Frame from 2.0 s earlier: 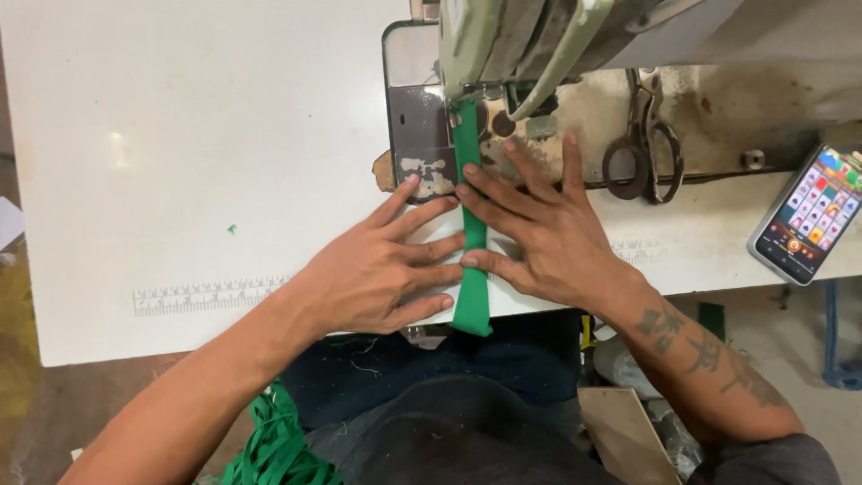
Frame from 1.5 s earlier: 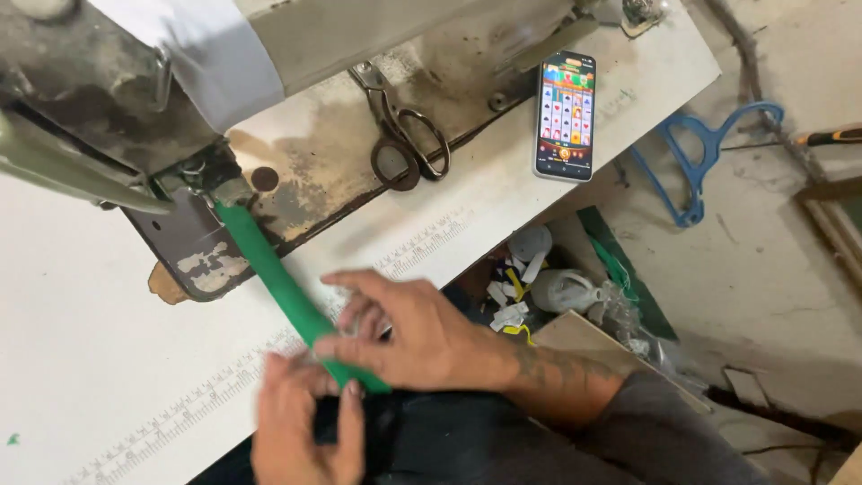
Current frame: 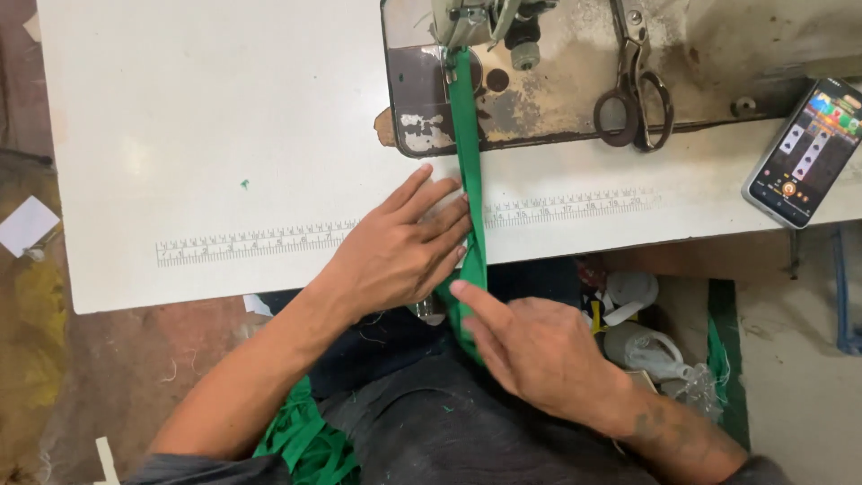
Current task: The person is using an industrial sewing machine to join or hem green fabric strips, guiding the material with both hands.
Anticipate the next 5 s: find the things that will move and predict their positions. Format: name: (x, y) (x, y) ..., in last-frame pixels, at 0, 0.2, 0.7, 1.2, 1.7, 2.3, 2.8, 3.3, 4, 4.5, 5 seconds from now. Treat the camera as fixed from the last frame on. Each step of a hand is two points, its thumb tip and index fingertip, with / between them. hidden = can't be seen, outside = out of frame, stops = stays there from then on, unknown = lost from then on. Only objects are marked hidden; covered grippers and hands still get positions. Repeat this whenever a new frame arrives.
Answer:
green fabric strip: (473, 209) (472, 205) (469, 189) (468, 182) (469, 181) (467, 191) (488, 195) (478, 218) stops
left hand: (468, 248)/(473, 217) (460, 255)/(476, 224) (450, 260)/(470, 229) (446, 265)/(467, 227) (455, 266)/(466, 230) (446, 207)/(458, 178) (498, 293)/(475, 300) (460, 295)/(443, 262) (480, 305)/(459, 273) (471, 297)/(471, 289) (464, 266)/(482, 234)
right hand: (471, 327)/(461, 285) (485, 216)/(492, 149) (465, 244)/(464, 160) (460, 248)/(453, 178) (463, 245)/(456, 183) (465, 195)/(458, 134) (483, 215)/(504, 140) (511, 284)/(504, 241) (483, 301)/(465, 253) (480, 305)/(466, 256) (483, 307)/(461, 259)

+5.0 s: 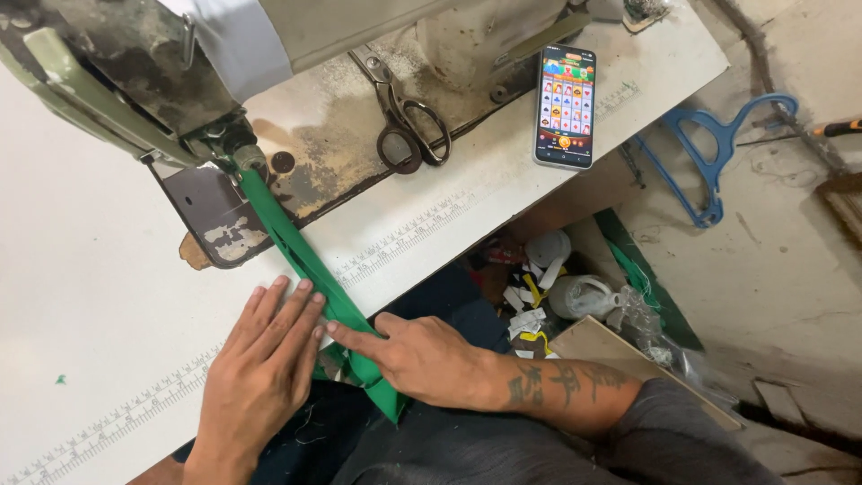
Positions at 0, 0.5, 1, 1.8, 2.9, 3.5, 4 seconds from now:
green fabric strip: (318, 280) (315, 283) (301, 262) (299, 255) (306, 269) (316, 272) (305, 272)
left hand: (325, 334)/(324, 298) (320, 339)/(322, 306) (322, 345)/(324, 304) (280, 295)/(282, 261) (350, 351)/(334, 343) (325, 326)/(319, 290) (305, 331)/(292, 284)
right hand: (376, 354)/(331, 323) (323, 293)/(301, 223) (334, 314)/(282, 247) (298, 283)/(262, 209) (359, 342)/(317, 311) (367, 338)/(326, 311) (357, 346)/(316, 312)

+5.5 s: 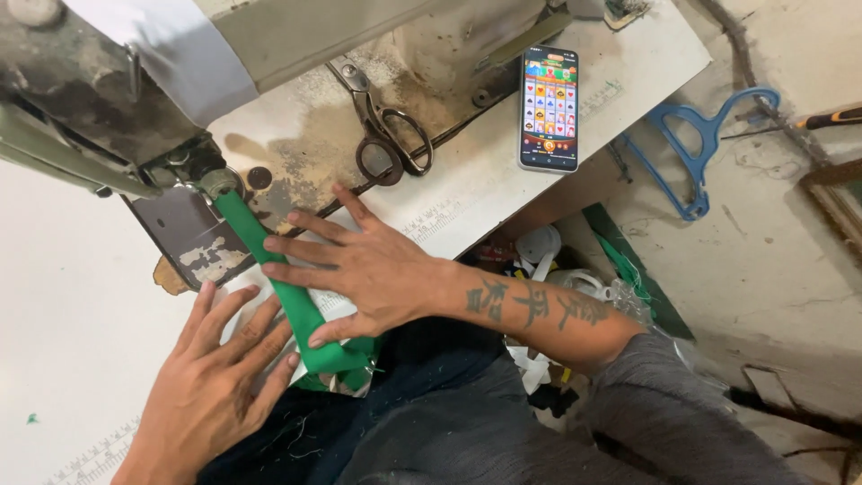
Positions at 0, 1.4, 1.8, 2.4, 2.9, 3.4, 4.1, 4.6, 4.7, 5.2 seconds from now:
green fabric strip: (287, 286) (288, 280) (288, 277) (276, 262) (275, 266) (295, 282) (305, 287) (305, 286) (302, 287) (288, 280)
left hand: (297, 360)/(289, 324) (299, 361)/(295, 306) (301, 350)/(306, 314) (270, 321)/(276, 288) (322, 311)/(271, 276) (307, 389)/(297, 375) (361, 367)/(350, 353) (300, 307)/(288, 276) (304, 314)/(295, 285) (318, 325)/(291, 296)
right hand: (313, 346)/(263, 266) (318, 344)/(263, 267) (325, 340)/(264, 262) (316, 313)/(246, 239) (283, 278)/(235, 207) (347, 334)/(340, 299) (371, 355)/(324, 335) (377, 355)/(332, 332) (375, 363)/(330, 336) (309, 329)/(266, 264)

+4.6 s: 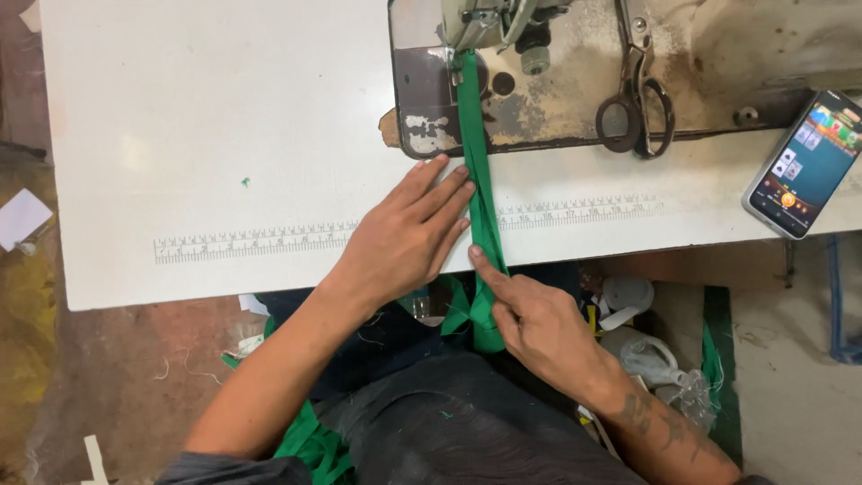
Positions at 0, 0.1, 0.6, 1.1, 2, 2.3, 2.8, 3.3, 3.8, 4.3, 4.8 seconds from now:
green fabric strip: (481, 202) (480, 201) (470, 190) (478, 188) (476, 182) (475, 173) (468, 184) (475, 190) (468, 192) (466, 199) (470, 199)
left hand: (473, 218)/(475, 185) (478, 225)/(484, 196) (478, 241)/(472, 203) (478, 248)/(480, 217) (467, 272)/(478, 224) (462, 253)/(472, 214) (458, 229)/(453, 187) (482, 299)/(466, 284) (446, 268)/(440, 242) (458, 274)/(445, 247) (473, 285)/(469, 259)
right hand: (499, 298)/(474, 256) (493, 304)/(472, 258) (453, 242)/(457, 165) (480, 242)/(473, 166) (463, 265)/(469, 172) (460, 249)/(465, 155) (444, 218)/(459, 128) (484, 251)/(500, 190) (481, 230)/(495, 196) (473, 278)/(456, 226) (489, 276)/(464, 232)

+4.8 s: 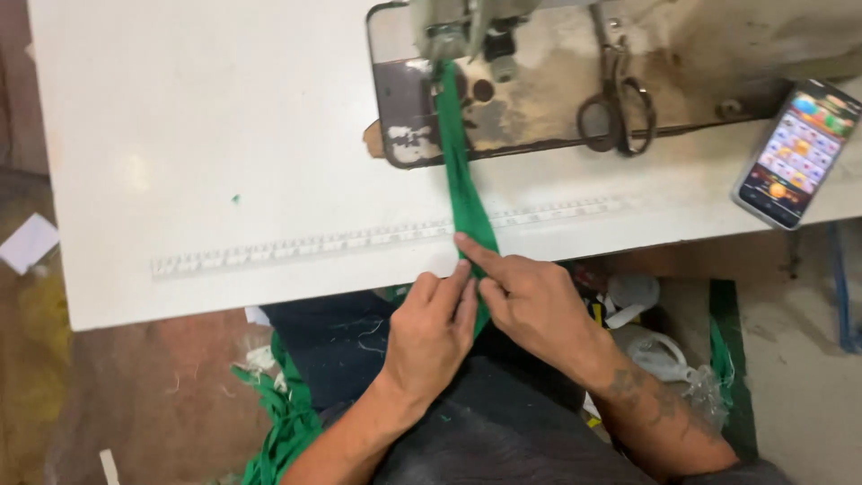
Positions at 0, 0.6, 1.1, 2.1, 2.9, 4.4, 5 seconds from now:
green fabric strip: (465, 202) (463, 198) (456, 185) (456, 187) (463, 182) (459, 216) (453, 196)
left hand: (471, 288)/(466, 262) (459, 234)/(465, 213) (445, 250)/(458, 211) (450, 242)/(459, 213) (455, 253)/(459, 212) (437, 285)/(426, 264) (462, 291)/(456, 285)
right hand: (488, 278)/(461, 235) (479, 282)/(454, 248) (455, 228)/(453, 153) (451, 235)/(453, 153) (453, 247)/(451, 158) (483, 275)/(488, 222) (469, 297)/(455, 251)

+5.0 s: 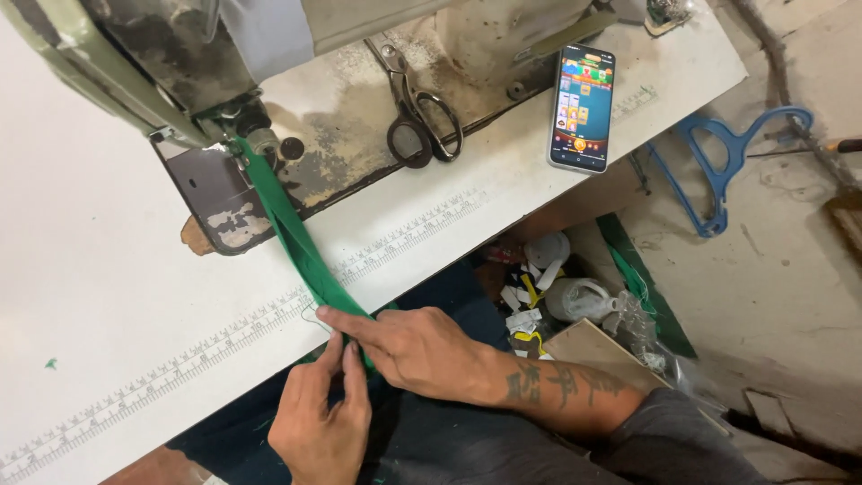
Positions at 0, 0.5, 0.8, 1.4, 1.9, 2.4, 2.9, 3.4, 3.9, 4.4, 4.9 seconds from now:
green fabric strip: (303, 256) (299, 261) (313, 283) (297, 247) (307, 253) (300, 242) (307, 258) (304, 249) (307, 247) stops
left hand: (350, 344)/(341, 340) (321, 325)/(315, 290) (329, 330)/(325, 294) (333, 346)/(322, 299) (304, 301)/(298, 260) (300, 275)/(270, 228) (315, 317)/(308, 312) (338, 315)/(336, 314) (304, 293)/(297, 277) (288, 252)/(285, 250) (295, 302)/(281, 272)
right hand: (365, 343)/(326, 309) (356, 347)/(320, 308) (380, 406)/(344, 350) (334, 295)/(283, 252) (316, 261)/(277, 217) (319, 288)/(320, 259) (341, 288)/(345, 249) (348, 298)/(313, 292) (346, 313)/(315, 291) (353, 308)/(320, 294) (350, 305)/(323, 294)

